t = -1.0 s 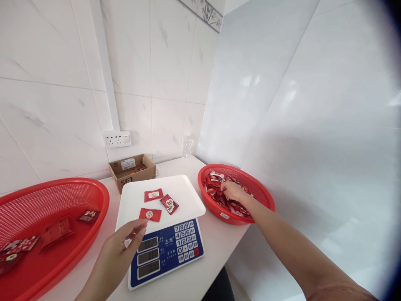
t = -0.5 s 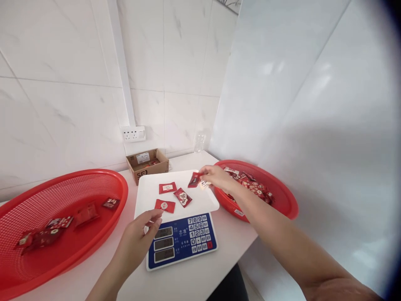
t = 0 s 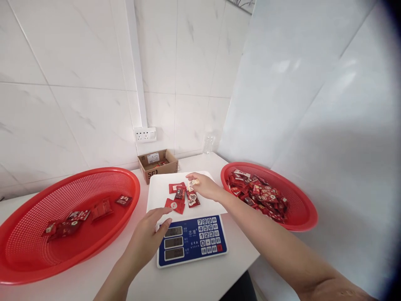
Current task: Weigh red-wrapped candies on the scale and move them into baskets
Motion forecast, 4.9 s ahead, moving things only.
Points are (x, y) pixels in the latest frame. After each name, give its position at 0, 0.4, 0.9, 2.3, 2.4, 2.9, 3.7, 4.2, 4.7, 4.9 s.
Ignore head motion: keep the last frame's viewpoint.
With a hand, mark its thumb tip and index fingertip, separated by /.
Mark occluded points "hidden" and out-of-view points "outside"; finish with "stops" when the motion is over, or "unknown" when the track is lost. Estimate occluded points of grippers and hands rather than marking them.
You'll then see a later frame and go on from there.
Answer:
yellow and white candy: (193, 184) (190, 193) (196, 204) (188, 210) (189, 210) (192, 208) stops
right hand: (194, 188)/(185, 178) (189, 196)/(183, 183) (190, 199)/(189, 195) (178, 216)/(174, 204) (178, 209)/(174, 196) (181, 192)/(175, 189) (173, 212)/(167, 204) (176, 211)/(172, 204) unknown

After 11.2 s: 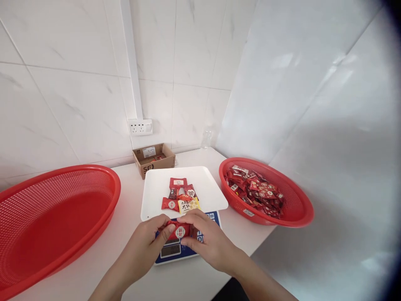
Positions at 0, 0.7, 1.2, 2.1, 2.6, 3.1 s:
red candy with round logo: (179, 232) (182, 192) stops
left hand: (174, 223)/(170, 237) (160, 212)/(162, 212) (153, 207)/(152, 205) (158, 211)/(159, 208) (164, 210)/(166, 204) (173, 209)/(175, 208)
right hand: (183, 241)/(176, 222) (197, 189)/(194, 181) (226, 218)/(221, 214) (224, 222)/(218, 218) (218, 252)/(212, 243) (191, 285)/(182, 274)

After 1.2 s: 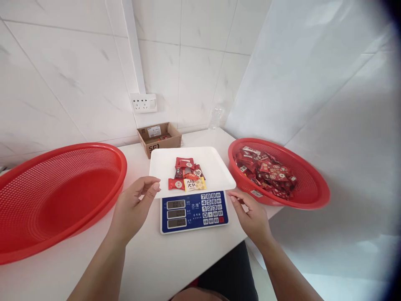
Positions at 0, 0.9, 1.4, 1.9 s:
left hand: (158, 183)/(158, 182) (164, 188)/(165, 185) (169, 188)/(172, 182) (179, 187)/(181, 186)
right hand: (234, 197)/(228, 193) (231, 201)/(225, 197) (223, 227)/(218, 219) (196, 252)/(188, 243)

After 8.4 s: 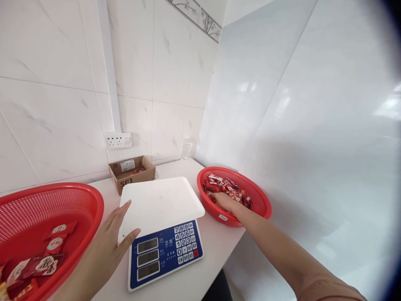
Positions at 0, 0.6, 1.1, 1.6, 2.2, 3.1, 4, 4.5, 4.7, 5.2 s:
red candy with gold end: hidden (205, 184) (158, 207) (158, 207) (158, 207) (154, 204) (153, 201) stops
red and black candy: hidden hidden (171, 191) (166, 196) (171, 205) hidden (170, 202) stops
large red candy packet: hidden hidden hidden hidden hidden hidden hidden (215, 190) (213, 185) (156, 225)
red flower-patterned candy packet: hidden hidden hidden hidden hidden hidden hidden (223, 193) (223, 188) (171, 221)
left hand: (136, 226)/(129, 201) (137, 227)/(134, 206) (133, 231)/(134, 210) (133, 230)/(133, 210) (133, 231)/(134, 211) (133, 229)/(133, 210) (137, 232)/(136, 212) (136, 230)/(135, 211) (137, 231)/(135, 211) (151, 239)/(152, 210)
right hand: (210, 199)/(210, 201) (208, 183)/(207, 182) (168, 199)/(165, 184) (165, 202)/(165, 200) (167, 206)/(166, 202) (168, 203)/(161, 195) unknown

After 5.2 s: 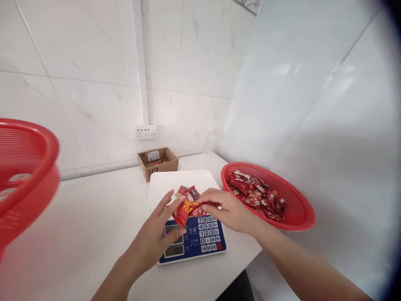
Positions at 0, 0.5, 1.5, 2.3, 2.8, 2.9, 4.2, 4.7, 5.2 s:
large red candy packet: (184, 212) (158, 196) (171, 208) (173, 197) stops
red flower-patterned candy packet: (200, 210) (192, 204) (192, 209) stops
left hand: (179, 224)/(179, 198) (156, 198)/(156, 194) (164, 202)/(166, 203) (155, 197)/(153, 192) (155, 198)/(153, 191) (155, 197)/(153, 192) (159, 200)/(155, 193) (156, 199)/(153, 192) (155, 199)/(152, 190)
right hand: (204, 204)/(196, 205) (195, 200)/(192, 197) (180, 196)/(181, 204) (189, 192)/(180, 188) (188, 199)/(177, 196) (190, 196)/(178, 192) (252, 185)/(252, 179) (246, 185)/(247, 180) (254, 210)/(250, 208)

